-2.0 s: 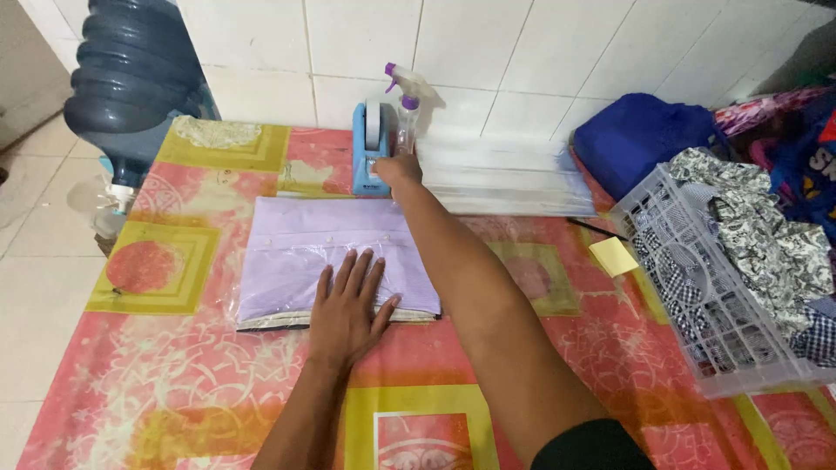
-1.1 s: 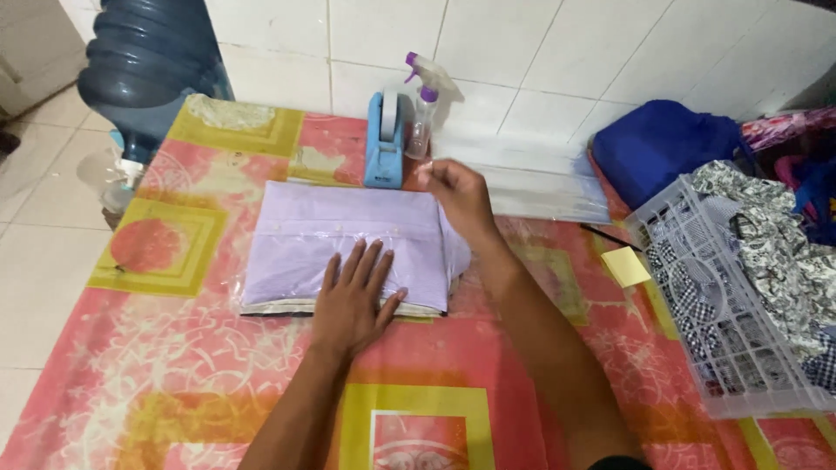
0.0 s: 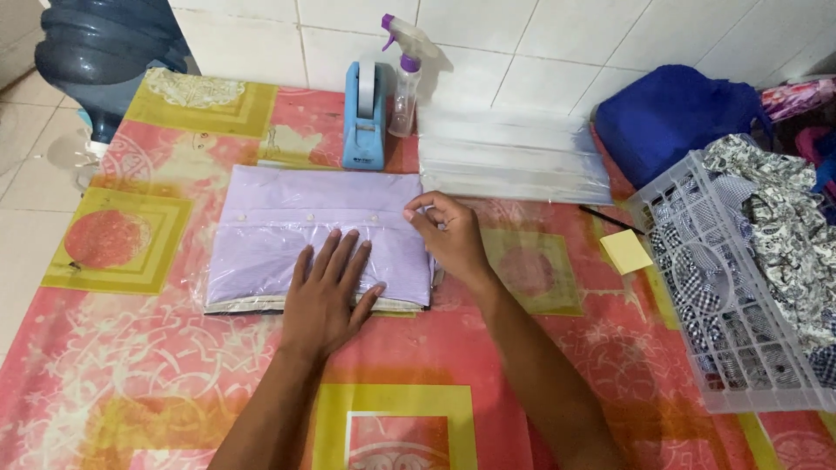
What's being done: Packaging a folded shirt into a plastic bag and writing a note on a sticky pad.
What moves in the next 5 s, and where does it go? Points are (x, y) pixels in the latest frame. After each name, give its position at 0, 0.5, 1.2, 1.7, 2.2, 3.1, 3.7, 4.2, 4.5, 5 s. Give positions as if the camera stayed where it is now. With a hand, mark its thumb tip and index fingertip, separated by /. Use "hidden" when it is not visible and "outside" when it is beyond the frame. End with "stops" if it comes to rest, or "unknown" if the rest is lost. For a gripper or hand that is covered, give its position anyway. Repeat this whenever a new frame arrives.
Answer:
folded lilac shirt in clear plastic bag: (323, 238) (323, 238) (323, 238) (323, 238) (332, 237) (392, 258) (393, 256) (394, 256) stops
strip of clear tape: (408, 213) (390, 229) (403, 209) hidden hidden hidden hidden hidden hidden hidden
strip of clear tape: hidden hidden hidden hidden hidden hidden hidden hidden (360, 128) (346, 169)
left hand: (382, 291)/(370, 243) (382, 289)/(369, 243) (384, 291)/(372, 243) (386, 294)/(374, 245) (216, 269)/(192, 249) (280, 256)/(274, 252) (283, 259)/(277, 257) stops
right hand: (410, 216)/(406, 209) (396, 231)/(393, 226) (402, 209)/(409, 207) (393, 232)/(388, 228) (404, 249)/(410, 220) (454, 250)/(460, 225) (350, 103)/(360, 118) (339, 115)/(361, 114) (351, 129)/(369, 130) (342, 166)/(344, 165)

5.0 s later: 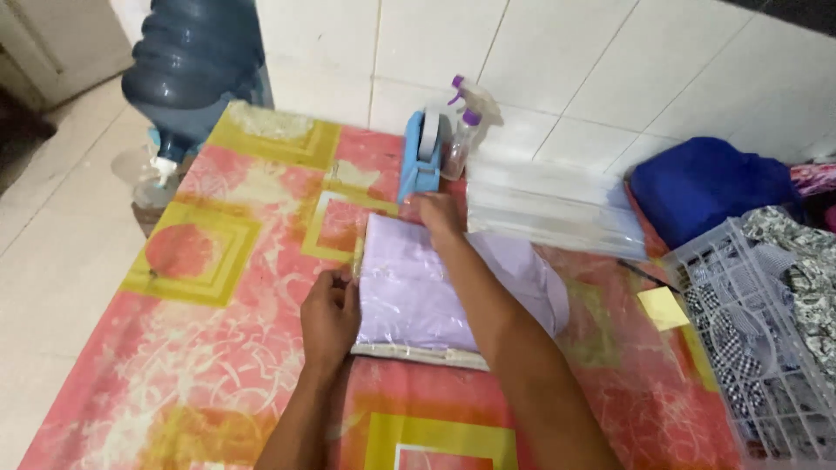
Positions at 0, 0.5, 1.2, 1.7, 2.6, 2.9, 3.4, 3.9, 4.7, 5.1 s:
folded lilac shirt in clear plastic bag: (451, 292) (448, 289) (449, 288) (449, 288) (450, 289) (454, 290) (463, 294) (445, 288) (331, 196) (339, 205)
strip of clear tape: (409, 202) (411, 230) (411, 243) (381, 266) hidden hidden hidden hidden hidden hidden
left hand: (356, 284)/(348, 283) (352, 281)/(345, 280) (351, 282)/(343, 280) (350, 281)/(343, 280) (345, 280)/(336, 280) (339, 277)/(333, 278) (480, 336)/(468, 302) (551, 326)/(558, 288) (373, 349)/(359, 298) outside/(424, 439)
right hand: (407, 200)/(406, 199) (408, 239)/(406, 214) (415, 242)/(413, 243) (397, 266)/(392, 265) (399, 251)/(408, 239) (453, 255)/(464, 241) (650, 332)/(665, 330) (686, 330)/(690, 329) (625, 345)/(627, 343) (487, 416)/(489, 401)

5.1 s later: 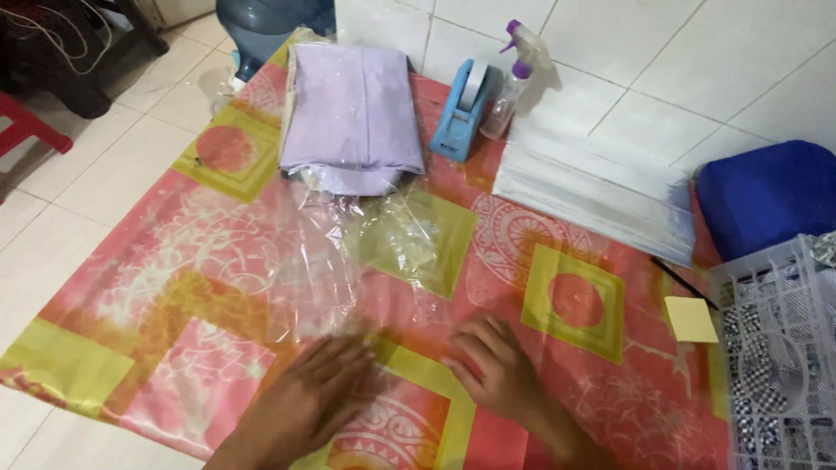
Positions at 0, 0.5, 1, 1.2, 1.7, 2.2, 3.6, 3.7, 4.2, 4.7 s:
left hand: (369, 408)/(378, 356) (317, 328)/(319, 305) (353, 349)/(358, 325) (350, 353)/(352, 325) (351, 355)/(360, 346) (314, 353)/(321, 324) (300, 305)/(309, 297) (293, 305)/(296, 297) (335, 342)/(339, 324) (331, 331)/(339, 320)
right hand: (443, 357)/(449, 344) (342, 286)/(359, 247) (397, 338)/(403, 325) (405, 327)/(402, 324) (404, 359)/(406, 348) (353, 331)/(357, 324) (353, 309)/(367, 305) (352, 309)/(365, 305) (351, 307)/(364, 303) (434, 318)/(431, 304)

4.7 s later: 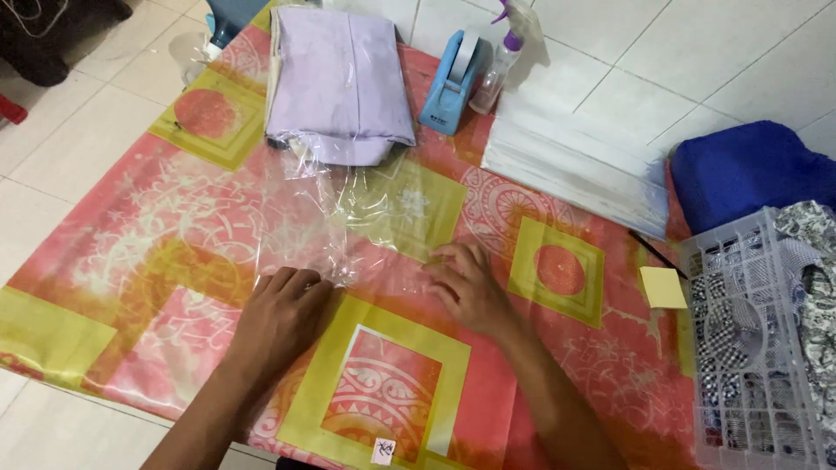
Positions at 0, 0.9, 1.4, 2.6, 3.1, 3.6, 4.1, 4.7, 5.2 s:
left hand: (324, 301)/(331, 290) (330, 289)/(331, 287) (329, 279)/(324, 277) (309, 279)/(317, 268) (300, 281)/(311, 270) (296, 265)/(303, 255) (300, 274)/(303, 265) (303, 266)/(308, 256) (302, 251)/(301, 248)
right hand: (427, 286)/(423, 272) (434, 258)/(432, 257) (378, 283)/(379, 267) (404, 268)/(385, 267) (415, 271)/(411, 268) (424, 254)/(422, 253) (433, 256)/(421, 257) (421, 255)/(412, 253) (359, 254)/(356, 238)

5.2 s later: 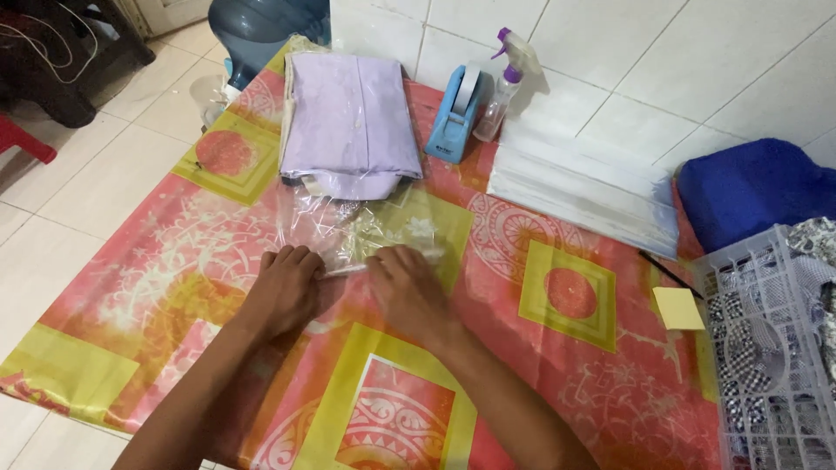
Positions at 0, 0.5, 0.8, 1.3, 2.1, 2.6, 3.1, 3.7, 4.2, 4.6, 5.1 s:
left hand: (316, 281)/(315, 277) (351, 280)/(344, 273) (346, 263)/(341, 262) (331, 271)/(340, 258) (340, 259)/(338, 249) (345, 239)/(341, 226) (339, 235)/(333, 230) (342, 228)/(342, 224) (345, 237)/(350, 227) (348, 221)/(343, 213) (355, 209)/(355, 204)
right hand: (372, 283)/(368, 267) (366, 265)/(360, 261) (366, 262)/(361, 263) (366, 260)/(366, 257) (416, 249)/(395, 246) (351, 241)/(350, 241) (343, 239)/(346, 229) (349, 233)/(353, 223) (366, 221)/(360, 217) (370, 220)/(365, 215) (375, 208)/(368, 193)

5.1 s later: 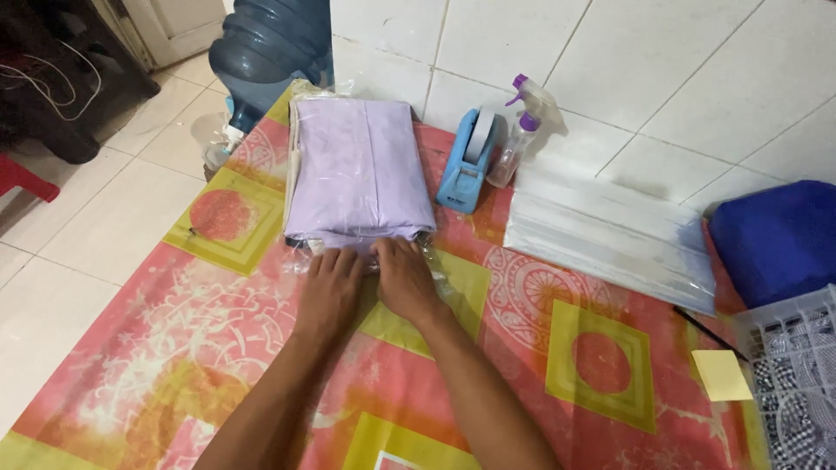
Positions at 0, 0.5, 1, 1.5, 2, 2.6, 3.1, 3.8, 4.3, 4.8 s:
strip of clear tape: hidden hidden hidden hidden hidden hidden hidden (466, 174) (465, 205) (365, 275)
right hand: (384, 270)/(375, 255) (385, 263)/(380, 256) (413, 267)/(412, 265) (376, 273)/(368, 262) (381, 267)/(376, 268) (470, 198)/(476, 199) (465, 156)/(471, 162) (463, 179)/(461, 190) (463, 212)/(466, 204) (362, 280)/(370, 240)

